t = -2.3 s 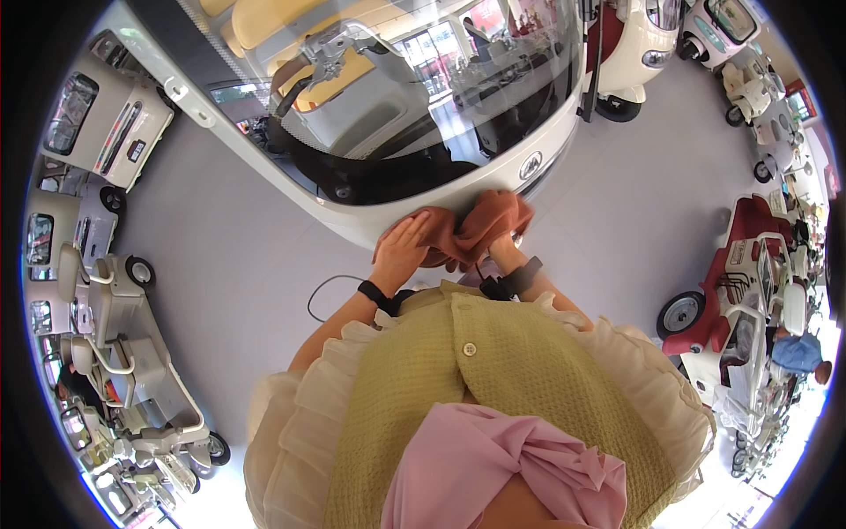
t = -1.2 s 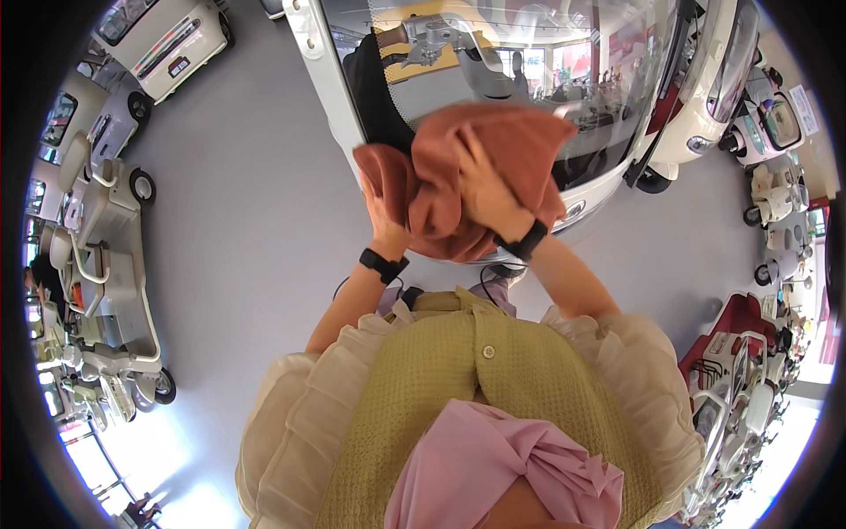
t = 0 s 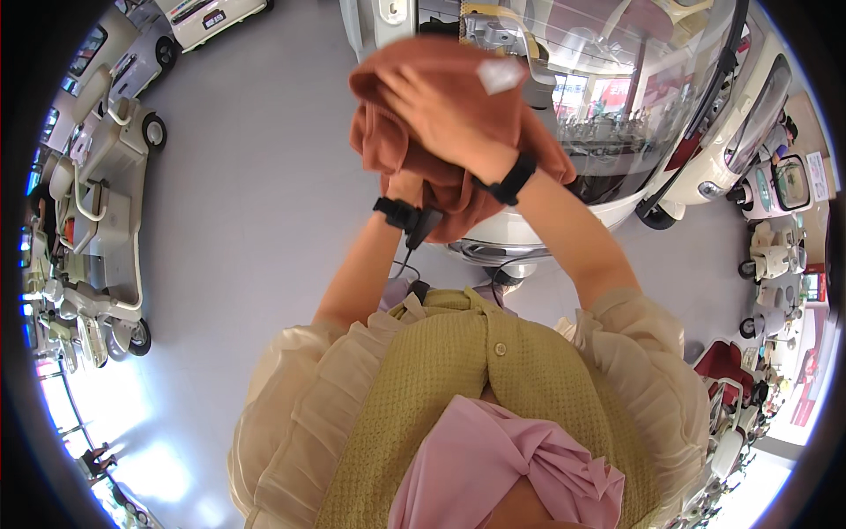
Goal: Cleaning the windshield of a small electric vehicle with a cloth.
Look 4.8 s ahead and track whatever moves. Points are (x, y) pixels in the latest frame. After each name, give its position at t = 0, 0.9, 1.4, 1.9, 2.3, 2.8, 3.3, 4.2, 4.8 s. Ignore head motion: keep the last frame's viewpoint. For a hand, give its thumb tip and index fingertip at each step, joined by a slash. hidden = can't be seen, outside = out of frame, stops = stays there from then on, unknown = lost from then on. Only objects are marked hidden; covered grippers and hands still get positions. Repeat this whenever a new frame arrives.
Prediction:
rust-brown cleaning cloth: (449, 130) (521, 135) (514, 193) (504, 224) (535, 107) (498, 140) (466, 200) (534, 96) (510, 228)
left hand: (432, 140)/(418, 124) (503, 132)/(493, 98) (485, 185)/(490, 161) (461, 201)/(469, 175) (508, 80)/(490, 36) (470, 181)/(453, 136) (438, 203)/(429, 172) (487, 51)/(468, 13) (482, 217)/(485, 189)
right hand: (403, 108)/(387, 83) (586, 92)/(590, 85) (567, 168)/(573, 162) (553, 203)/(550, 191) (593, 31)/(618, 11) (473, 144)/(477, 109) (493, 194)/(486, 164) (649, 58)/(665, 40) (579, 216)/(603, 211)

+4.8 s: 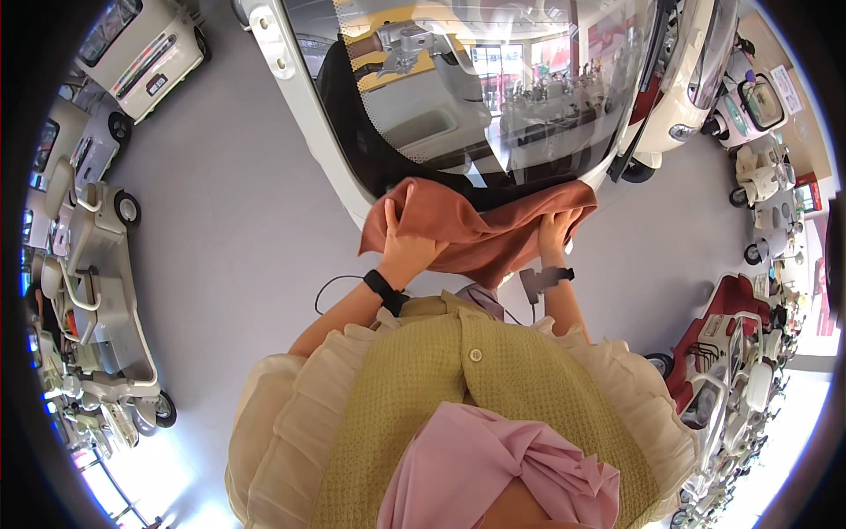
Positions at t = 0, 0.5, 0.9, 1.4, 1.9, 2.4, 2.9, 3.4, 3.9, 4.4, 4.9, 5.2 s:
rust-brown cleaning cloth: (478, 233) (483, 135) (455, 66) (443, 104) (444, 228) (473, 150) (498, 199) (500, 248) (454, 209) (416, 158) (419, 254) (444, 235)
left hand: (446, 231)/(441, 203) (427, 110)/(408, 70) outside (395, 145)/(360, 109) (411, 237)/(398, 216) (432, 136)/(421, 108) (482, 200)/(480, 169) (465, 259)/(479, 239) (400, 210)/(390, 187) (383, 175)/(337, 153) (402, 264)/(403, 247) (419, 260)/(416, 247)
right hand: (548, 200)/(572, 189) (568, 59)/(581, 37) unknown

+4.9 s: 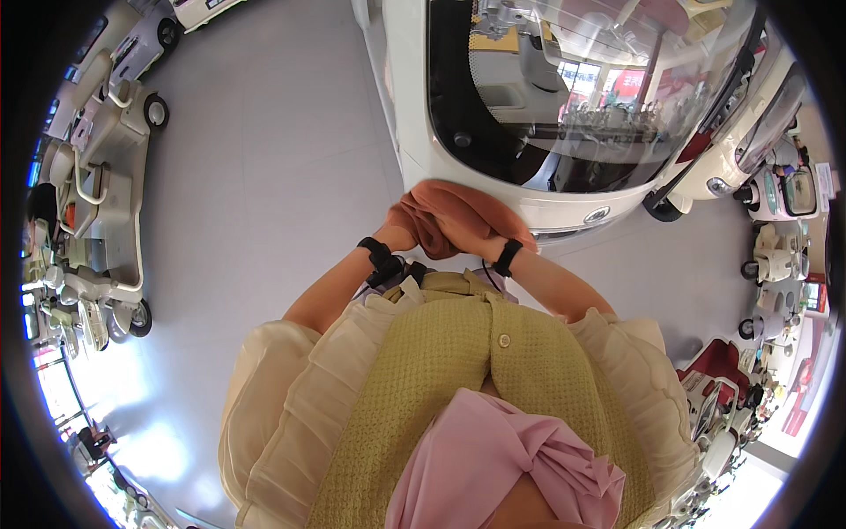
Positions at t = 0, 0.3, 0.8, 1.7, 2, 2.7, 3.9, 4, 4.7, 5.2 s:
rust-brown cleaning cloth: (452, 217) (485, 204) (551, 103) (523, 146) (553, 67) (500, 172) (578, 10) (570, 16) (499, 160) (506, 153)
left hand: (431, 223)/(435, 206) (455, 220)/(454, 208) (524, 88)/(509, 51) (500, 130)/(502, 80) (515, 2)/outside (460, 152)/(440, 104) unknown
right hand: (422, 217)/(416, 207) (483, 215)/(478, 198) (640, 80)/(675, 75) (606, 160)/(637, 153) (638, 27)/(665, 1) (529, 167)/(553, 133) unknown

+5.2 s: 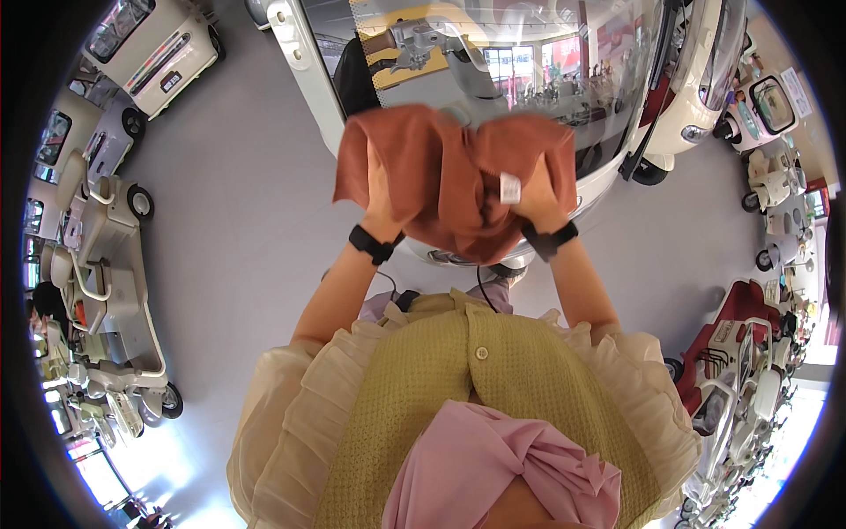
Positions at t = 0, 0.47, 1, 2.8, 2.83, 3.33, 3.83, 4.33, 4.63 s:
rust-brown cleaning cloth: (456, 179) (496, 141) (503, 250) (600, 159) (608, 155) (648, 94) (617, 98) (695, 79) (713, 66)
left hand: (434, 174)/(412, 132) (476, 118)/(461, 81) (476, 260)/(490, 235) (591, 131)/(584, 112) (597, 126)/(590, 107) (630, 77)/(625, 60) (601, 91)/(594, 77) (681, 80)/(681, 69) (718, 54)/(719, 47)
right hand: (484, 184)/(488, 143) (576, 88)/(602, 62) (544, 221)/(572, 212) (646, 179)/(647, 160) (655, 179)/(656, 159) (691, 128)/(690, 106) (664, 116)/(653, 101) (728, 86)/(727, 79) (722, 64)/(722, 57)

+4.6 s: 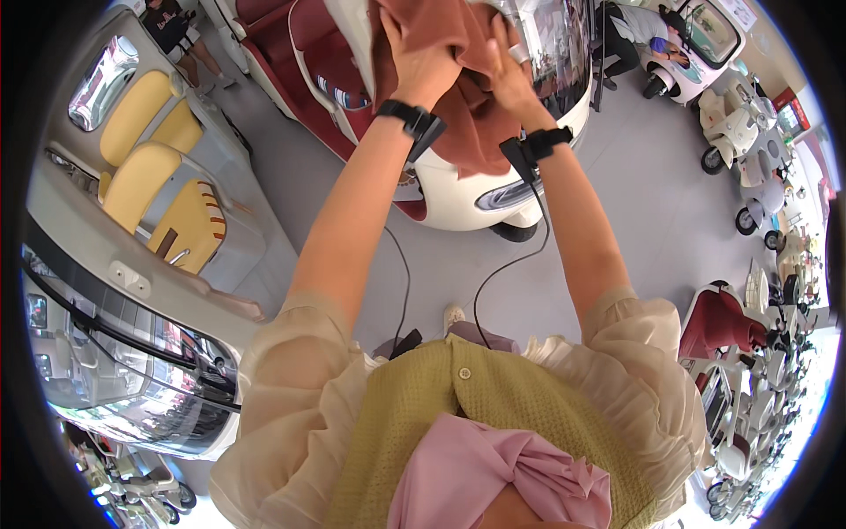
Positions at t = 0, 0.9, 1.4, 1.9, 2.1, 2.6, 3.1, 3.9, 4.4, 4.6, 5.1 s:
rust-brown cleaning cloth: (460, 79) (473, 88) (477, 45) (495, 149) (516, 137) (547, 47) (543, 81) (543, 68) (530, 85) (524, 107) (522, 173)
left hand: (453, 41)/(448, 19) (448, 56)/(439, 30) (467, 53)/(448, 23) (489, 173)/(479, 151) (508, 157)/(496, 138) (536, 27)/(526, 3) (547, 56)/(530, 41) (510, 55)/(493, 35) (519, 75)/(489, 59) (514, 104)/(483, 89) (484, 181)/(454, 192)
right hand: (488, 52)/(498, 27) (521, 71)/(533, 50) (470, 28)/(468, 4) (513, 143)/(504, 124) (534, 124)/(527, 107) (563, 0)/outside (562, 90)/(570, 68) (546, 27)/(558, 4) (522, 66)/(520, 37) (522, 88)/(514, 65) (538, 173)/(518, 161)

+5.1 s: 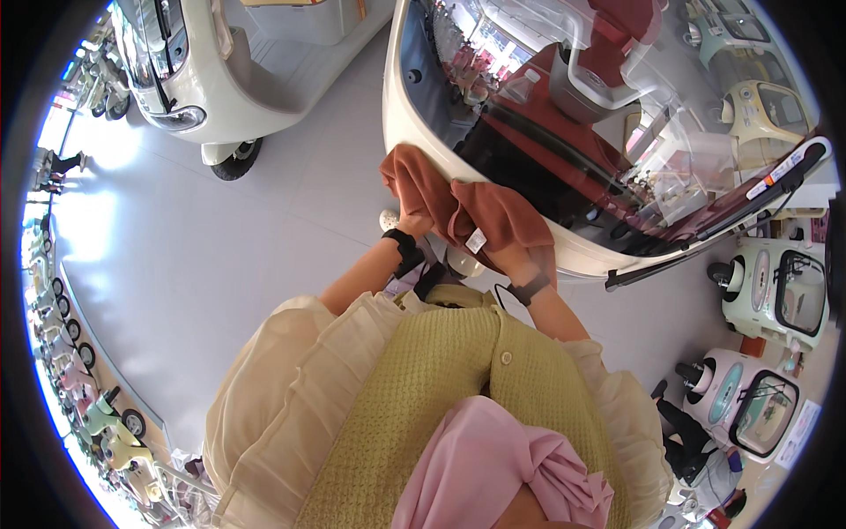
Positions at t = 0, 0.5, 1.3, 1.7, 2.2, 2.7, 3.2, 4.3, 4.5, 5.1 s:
rust-brown cleaning cloth: (465, 214) (459, 135) (464, 235) (530, 196) (482, 240) (524, 239) (495, 243) (581, 123) (546, 142) (635, 53)
left hand: (441, 178)/(413, 152) (420, 80)/(396, 51) (443, 233)/(446, 217) (503, 184)/(508, 164) (457, 244)/(467, 225) (502, 232)/(505, 215) (472, 252)/(468, 250) (543, 63)/(510, 10) (520, 94)/(501, 51) outside
right hand: (465, 229)/(466, 196) (447, 143)/(446, 106) (491, 251)/(484, 224) (588, 203)/(608, 179) (515, 258)/(516, 242) (591, 258)/(616, 259) (547, 261)/(557, 270) (673, 119)/(696, 123) (594, 150)/(624, 136) unknown

